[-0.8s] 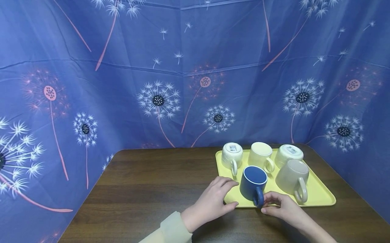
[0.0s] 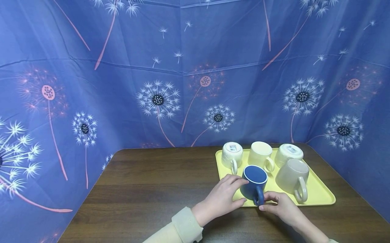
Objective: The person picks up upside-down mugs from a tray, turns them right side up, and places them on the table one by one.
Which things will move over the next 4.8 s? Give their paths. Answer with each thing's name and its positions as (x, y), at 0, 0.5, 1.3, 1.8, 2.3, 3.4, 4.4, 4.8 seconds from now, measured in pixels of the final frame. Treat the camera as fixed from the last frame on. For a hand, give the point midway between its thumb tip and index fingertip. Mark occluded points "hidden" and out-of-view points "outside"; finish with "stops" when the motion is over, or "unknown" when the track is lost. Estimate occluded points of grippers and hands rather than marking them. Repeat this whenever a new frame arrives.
dark blue mug: (254, 184) (253, 182) (252, 179) (252, 178) (250, 179) (240, 190) (234, 192) (232, 191)
left hand: (252, 193) (250, 192) (248, 181) (246, 175) (246, 172) (246, 179) (237, 179) (233, 179)
right hand: (264, 208) (263, 205) (263, 188) (264, 183) (263, 182) (251, 186) (244, 183) (245, 181)

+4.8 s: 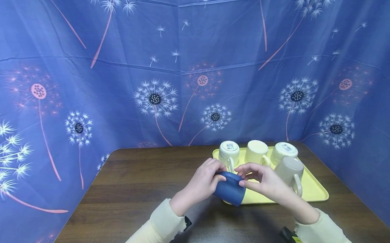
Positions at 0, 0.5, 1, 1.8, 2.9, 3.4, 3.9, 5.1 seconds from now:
dark blue mug: (230, 189) (227, 189) (224, 189) (221, 191) (225, 194) stops
left hand: (231, 177) (225, 178) (222, 181) (217, 182) (218, 188) (220, 184) (222, 188) (221, 189)
right hand: (243, 178) (239, 179) (235, 183) (230, 182) (229, 183) (228, 184) (227, 184) (225, 181)

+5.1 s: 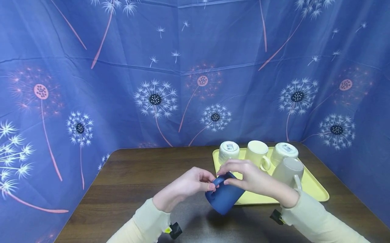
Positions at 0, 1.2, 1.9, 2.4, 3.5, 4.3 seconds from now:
dark blue mug: (225, 194) (206, 163) (198, 152) stops
left hand: (221, 189) (202, 166) (197, 159) (194, 155) (196, 155) (202, 162)
right hand: (225, 181) (263, 161) (290, 165) (301, 170) (305, 181) (305, 188)

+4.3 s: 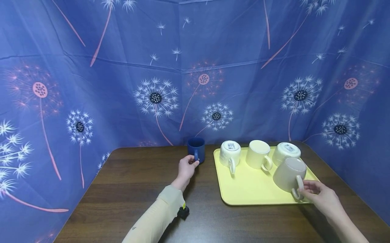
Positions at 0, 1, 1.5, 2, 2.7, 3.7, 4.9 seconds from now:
tall grey-beige mug: (289, 175) (289, 175) (289, 175) (289, 176) (288, 175) (284, 174) (277, 174)
left hand: (202, 162) (203, 165) (200, 164) (200, 167) (204, 172) (207, 176) (209, 170)
right hand: (307, 189) (306, 197) (305, 197) (304, 198) (301, 193) (299, 184) (293, 178)

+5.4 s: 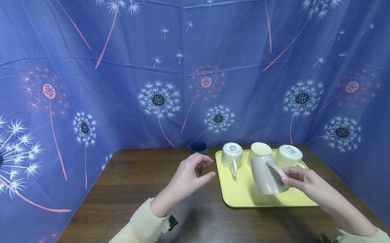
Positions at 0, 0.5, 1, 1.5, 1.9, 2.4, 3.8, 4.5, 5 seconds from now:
tall grey-beige mug: (269, 175) (258, 176) (251, 179) (246, 183) (244, 186) (242, 189) (235, 187) stops
left hand: (217, 170) (227, 167) (236, 168) (242, 170) (245, 171) (246, 176) (236, 173) (230, 172) (230, 174)
right hand: (285, 177) (275, 178) (267, 179) (261, 180) (257, 180) (255, 181) (250, 174) (247, 173) (247, 173)

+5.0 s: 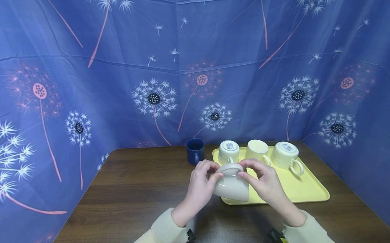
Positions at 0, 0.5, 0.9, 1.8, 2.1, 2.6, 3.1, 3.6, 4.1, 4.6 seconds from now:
tall grey-beige mug: (232, 184) (233, 184) (234, 185) (234, 189) (233, 190) (233, 192) (234, 191) (232, 186) (223, 178) (212, 163)
left hand: (227, 173) (227, 174) (225, 178) (226, 178) (228, 179) (230, 185) (231, 187) (227, 184) (218, 180) (204, 168)
right hand: (243, 172) (242, 171) (240, 171) (235, 175) (234, 176) (234, 178) (233, 179) (233, 171) (238, 160) (240, 157)

